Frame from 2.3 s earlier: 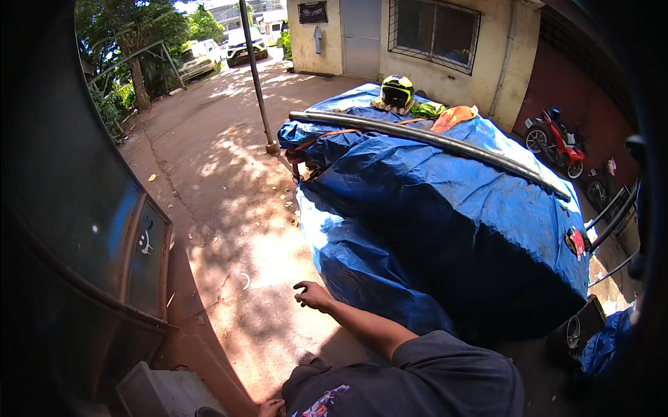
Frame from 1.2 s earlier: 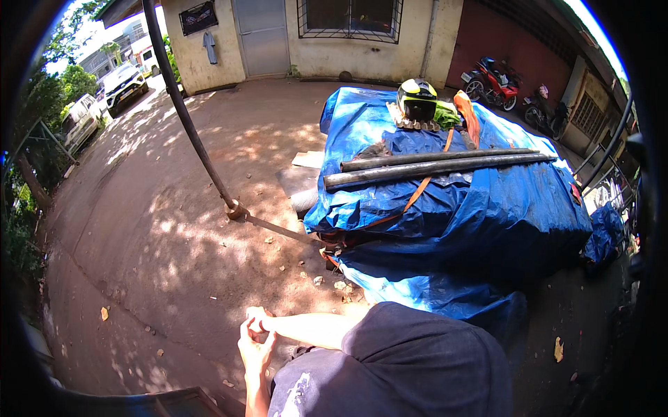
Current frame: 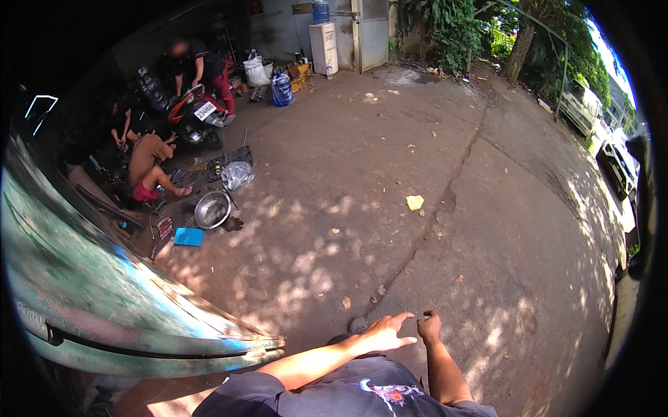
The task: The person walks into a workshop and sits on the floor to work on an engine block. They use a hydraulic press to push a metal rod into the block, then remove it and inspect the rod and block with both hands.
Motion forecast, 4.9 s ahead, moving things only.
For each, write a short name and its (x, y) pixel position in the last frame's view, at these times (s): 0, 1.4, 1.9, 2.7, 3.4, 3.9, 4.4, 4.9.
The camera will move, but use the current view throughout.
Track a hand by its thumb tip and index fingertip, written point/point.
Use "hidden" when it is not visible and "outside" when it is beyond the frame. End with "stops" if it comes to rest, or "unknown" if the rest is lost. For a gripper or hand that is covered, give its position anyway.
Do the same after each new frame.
small metal tool bit: (427, 314) hidden (349, 71) hidden hidden hidden (300, 31) (295, 31)
left hand: (415, 344)/(410, 316) (301, 121)/(296, 126) (294, 100)/(290, 104) (313, 58)/(311, 60) (319, 56)/(316, 60) (316, 51)/(314, 53) (299, 46)/(297, 50) (284, 54)/(284, 56)
right hand: (420, 322)/(426, 315) (345, 109)/(346, 107) (346, 71)/(348, 72) (351, 78)/(351, 78) (348, 47)/(349, 48) (328, 36)/(328, 36) (300, 32)/(299, 32) (294, 31)/(294, 32)

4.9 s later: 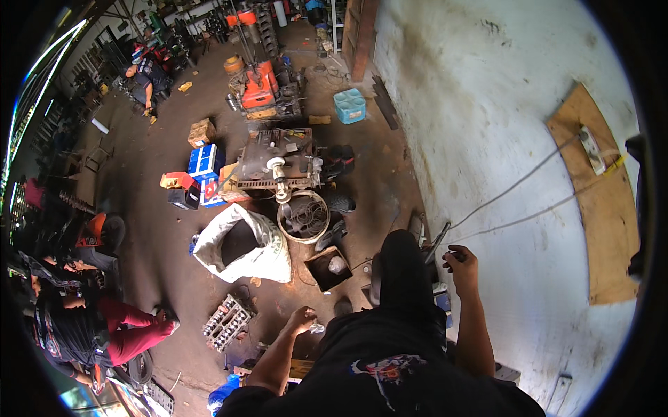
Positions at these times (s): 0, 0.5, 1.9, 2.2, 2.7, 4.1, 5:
small metal tool bit: (454, 253) (440, 140) (323, 25) (298, 30) hidden (305, 58) (293, 83)
left hand: (317, 316)/(314, 314) (369, 189)/(368, 186) (316, 85)/(310, 87) (323, 73)/(317, 77) (300, 116)/(297, 125) (307, 66)/(309, 70) (296, 82)/(291, 83)
right hand: (447, 255)/(448, 248) (436, 141)/(435, 140) (322, 27)/(319, 27) (300, 30)/(297, 31) (311, 41)/(308, 43) (306, 58)/(304, 61) (297, 84)/(293, 83)

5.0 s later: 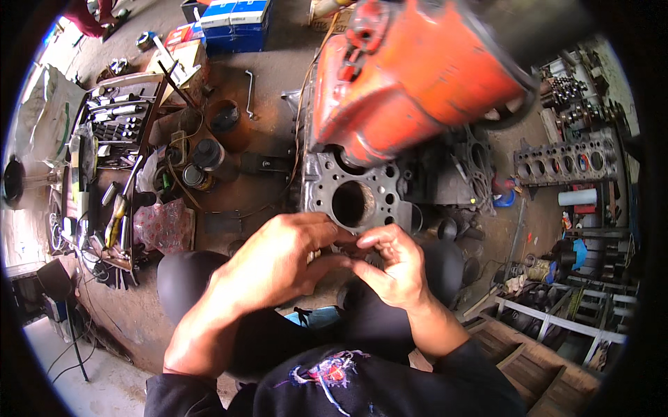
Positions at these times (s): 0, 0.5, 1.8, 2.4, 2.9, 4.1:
left hand: (346, 267)/(352, 240) (175, 234)/(171, 221) (181, 183)/(176, 174) (391, 227)/(393, 222) (391, 230)/(392, 222) unknown
right hand: (353, 262)/(361, 242) (450, 266)/(441, 244) (429, 281)/(461, 254) (437, 285)/(462, 267) (431, 283)/(446, 270) (561, 146)/(551, 127)

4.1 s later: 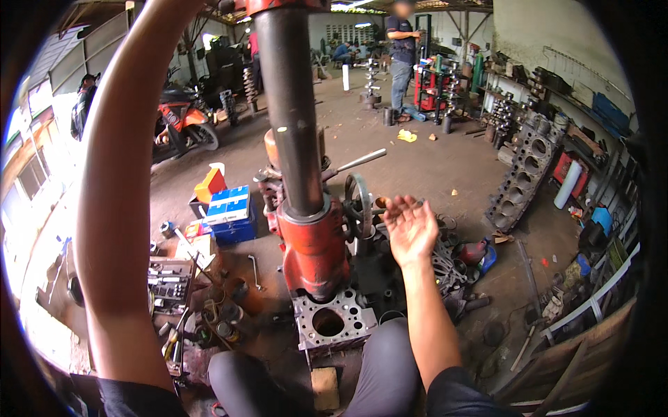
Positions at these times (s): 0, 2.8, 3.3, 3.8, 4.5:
right hand: (428, 201)/(409, 198) (371, 170)/(381, 173) (420, 111)/(394, 109) (420, 110)/(391, 113) (418, 111)/(388, 109)

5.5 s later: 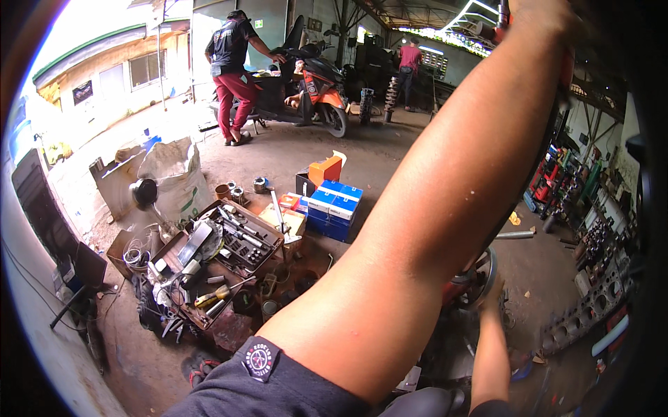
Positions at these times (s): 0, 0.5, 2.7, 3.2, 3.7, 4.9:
left hand: (568, 26)/outside (569, 28)/outside (558, 9)/outside unknown
right hand: (474, 278)/(477, 277) (500, 256)/(500, 255) (483, 308)/(490, 306) (483, 266)/(481, 265) (474, 279)/(473, 272) (497, 165)/(504, 178)

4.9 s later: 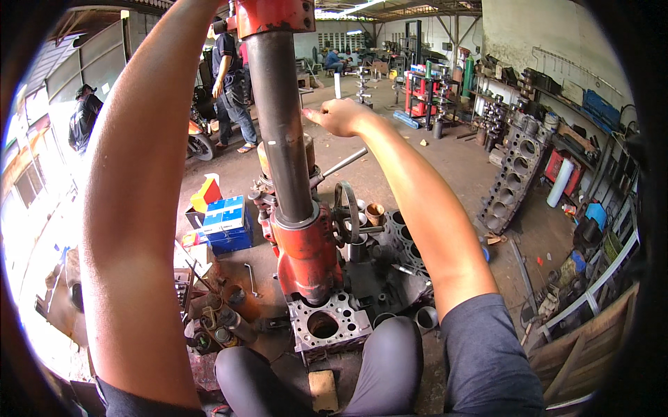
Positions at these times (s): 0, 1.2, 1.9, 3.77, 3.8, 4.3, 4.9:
left hand: outside (248, 162)/(242, 166) (252, 175)/(250, 179) (411, 154)/(380, 155) (411, 153)/(383, 158) (322, 282)/(307, 263) (353, 360)/(347, 347)
right hand: (303, 115)/(325, 119) (371, 214)/(359, 214) (346, 219)/(333, 219) (352, 217)/(342, 218) (352, 216)/(341, 217) (383, 199)/(377, 205) (359, 195)/(352, 203)

